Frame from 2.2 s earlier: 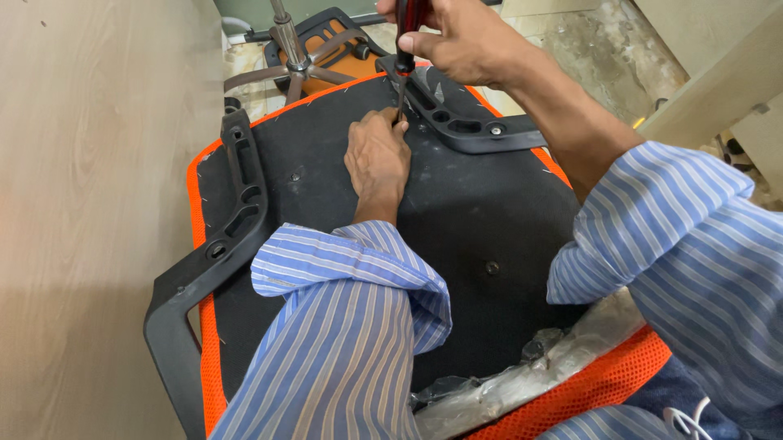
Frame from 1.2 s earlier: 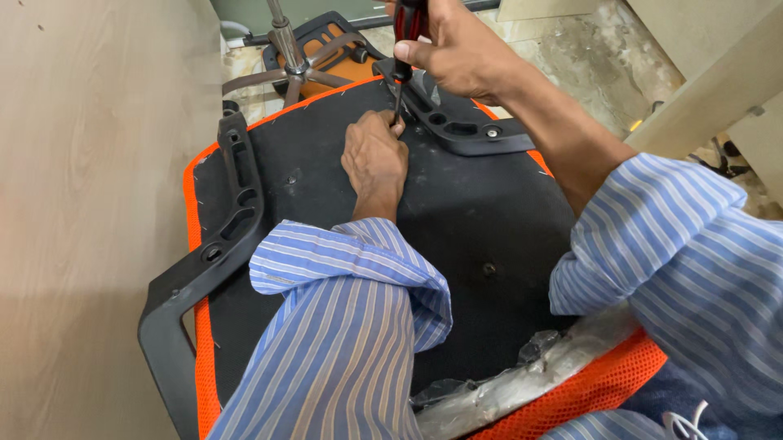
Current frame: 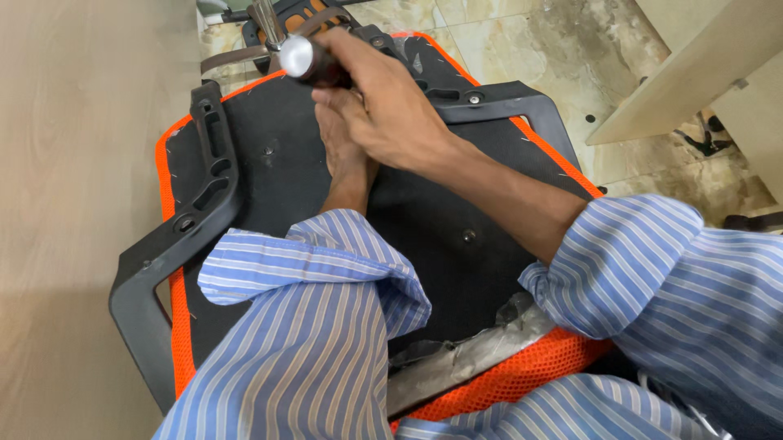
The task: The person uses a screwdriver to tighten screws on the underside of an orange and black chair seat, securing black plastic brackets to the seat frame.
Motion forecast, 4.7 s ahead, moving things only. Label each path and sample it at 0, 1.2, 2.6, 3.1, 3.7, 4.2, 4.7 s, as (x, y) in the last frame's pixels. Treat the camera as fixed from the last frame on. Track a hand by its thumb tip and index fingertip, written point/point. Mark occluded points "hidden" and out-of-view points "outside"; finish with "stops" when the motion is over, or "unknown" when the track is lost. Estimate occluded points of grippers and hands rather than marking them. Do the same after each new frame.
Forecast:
red and black screwdriver: (321, 68) (357, 86) (271, 117) (307, 146) (293, 168) (261, 172) (240, 146)
orange and black chair seat with armrests: (385, 202) (400, 214) (348, 312) (322, 405) outside stops
small dark screw: hidden hidden (112, 217) (109, 270) (134, 223) (201, 218) hidden
left hand: (375, 93)/(371, 84) (342, 124)/(341, 121) (121, 220)/(129, 221) (113, 271)/(122, 261) (158, 222)/(146, 217) (207, 220)/(186, 207) (218, 228)/(201, 203)
right hand: (326, 95)/(318, 61) (337, 107)/(343, 72) (253, 121)/(270, 108) (281, 166)/(284, 132) (285, 173)/(288, 139) (260, 175)/(251, 142) (226, 148)/(231, 122)

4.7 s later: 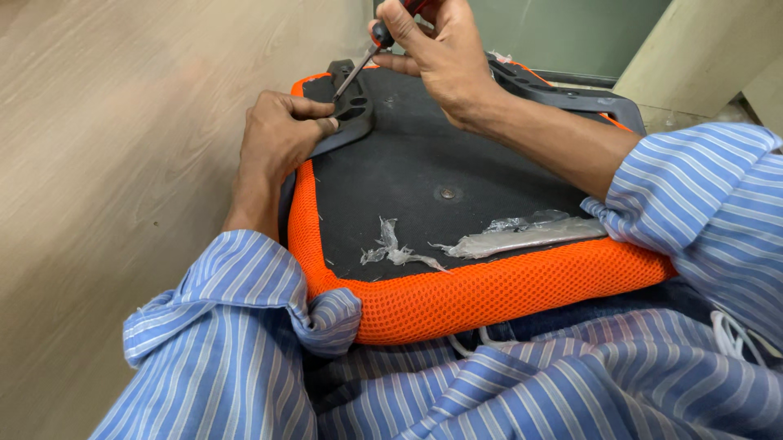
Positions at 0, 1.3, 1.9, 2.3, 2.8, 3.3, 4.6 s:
red and black screwdriver: (391, 24) (387, 3) outside outside outside outside outside
left hand: (332, 127)/(327, 107) (333, 115)/(327, 103) (342, 122)/(336, 111) (345, 123)/(340, 114) (346, 126)/(341, 118) (341, 124)/(333, 114) (346, 122)/(332, 113)
right hand: (388, 11)/(390, 12) (375, 10)/outside (337, 12)/outside (343, 9)/outside outside (323, 2)/outside outside

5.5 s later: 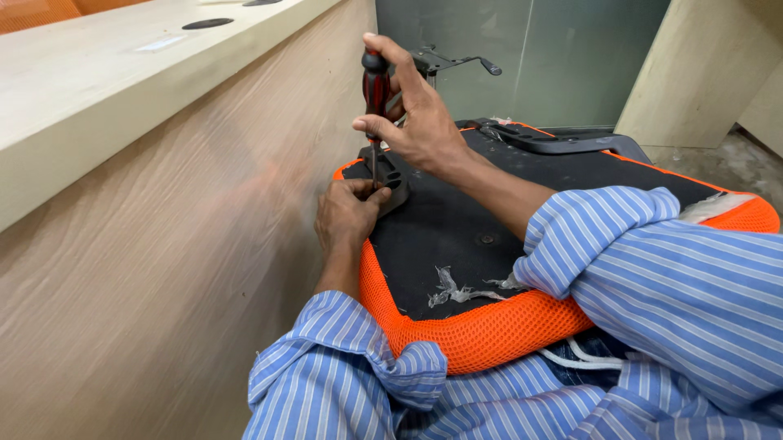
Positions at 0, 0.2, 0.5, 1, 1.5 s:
right hand: (360, 125)/(376, 39) (366, 112)/(388, 32) (373, 119)/(399, 43) (368, 122)/(399, 49) (367, 124)/(367, 85)

